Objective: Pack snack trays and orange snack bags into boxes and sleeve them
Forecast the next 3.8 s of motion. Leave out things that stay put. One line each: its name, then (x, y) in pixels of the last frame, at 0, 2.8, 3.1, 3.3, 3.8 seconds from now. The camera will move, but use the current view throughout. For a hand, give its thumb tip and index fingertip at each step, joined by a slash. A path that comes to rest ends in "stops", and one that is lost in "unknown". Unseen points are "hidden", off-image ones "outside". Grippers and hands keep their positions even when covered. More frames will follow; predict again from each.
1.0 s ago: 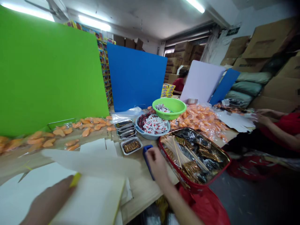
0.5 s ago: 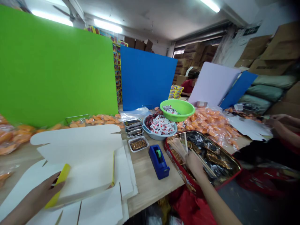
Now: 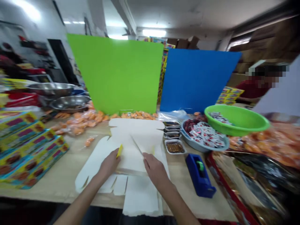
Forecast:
yellow printed snack box: (136, 153) (144, 145) (144, 145) (144, 145) (141, 159)
packet of wooden skewers: (137, 146) hidden hidden hidden (129, 154)
orange snack bags: hidden (128, 126) (131, 130) (129, 129) (88, 136)
left hand: (117, 157)/(119, 150) (121, 114)/(119, 109) (138, 125)/(141, 122) (135, 124)/(136, 119) (90, 135)/(88, 127)

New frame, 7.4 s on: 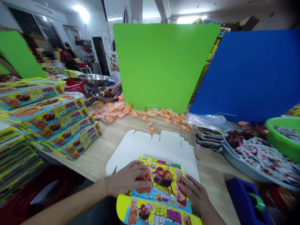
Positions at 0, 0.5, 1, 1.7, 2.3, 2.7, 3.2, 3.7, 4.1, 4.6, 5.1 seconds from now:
yellow printed snack box: (160, 187) (163, 189) (163, 160) (162, 159) (164, 160) (164, 160) (163, 159) (162, 160) (171, 166) stops
blue tape dispenser: (248, 201) (248, 201) (248, 201) (248, 201) (248, 201) (248, 201) (248, 201) (248, 201) (248, 201) (251, 208) (233, 186)
left hand: (139, 193)/(154, 186) (142, 190)/(157, 189) (149, 152)/(149, 154) (150, 151)/(151, 152) (140, 139)/(134, 150) (140, 146)/(138, 153) (145, 150)/(147, 148) (147, 160)/(149, 150) (154, 169)/(165, 164) (158, 163)/(166, 159) (159, 163)/(166, 160)
right hand: (189, 214)/(180, 186) (186, 202)/(180, 182) (196, 151)/(190, 145) (188, 163)/(183, 150) (183, 162)/(183, 151) (182, 162)/(183, 152) (182, 155)/(184, 154) (182, 165)/(177, 155) (187, 170)/(182, 161) (254, 220)/(276, 208) (249, 195)/(248, 196)

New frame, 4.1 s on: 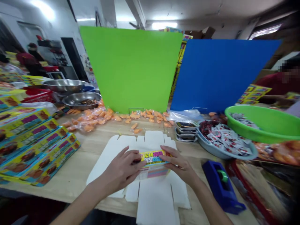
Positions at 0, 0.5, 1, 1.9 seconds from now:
blue tape dispenser: (221, 184) (221, 183) (208, 168) (206, 168)
left hand: (136, 170)/(147, 163) (140, 164)/(147, 158) stops
right hand: (167, 164)/(161, 157) (222, 192)/(235, 177) (217, 173)/(217, 173) (219, 186)/(221, 188)

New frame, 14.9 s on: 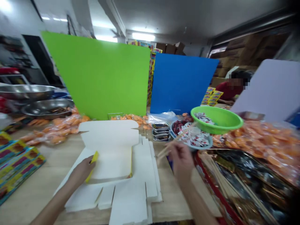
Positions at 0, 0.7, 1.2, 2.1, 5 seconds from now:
yellow printed snack box: (111, 156) (101, 156) (105, 154) (94, 157) (111, 161)
packet of wooden skewers: (174, 142) (105, 164) (108, 165) hidden (99, 162)
foil snack tray: (161, 126) (161, 126) (160, 124) (106, 167) (115, 169)
left hand: (93, 161)/(95, 157) (84, 159)/(81, 154) (99, 167)/(102, 162) (82, 178)/(94, 167) (85, 178)/(94, 174)
right hand: (172, 146)/(170, 146) (163, 124)/(170, 123) (168, 122)/(168, 119) (135, 133)/(134, 132) (139, 123)/(142, 124)

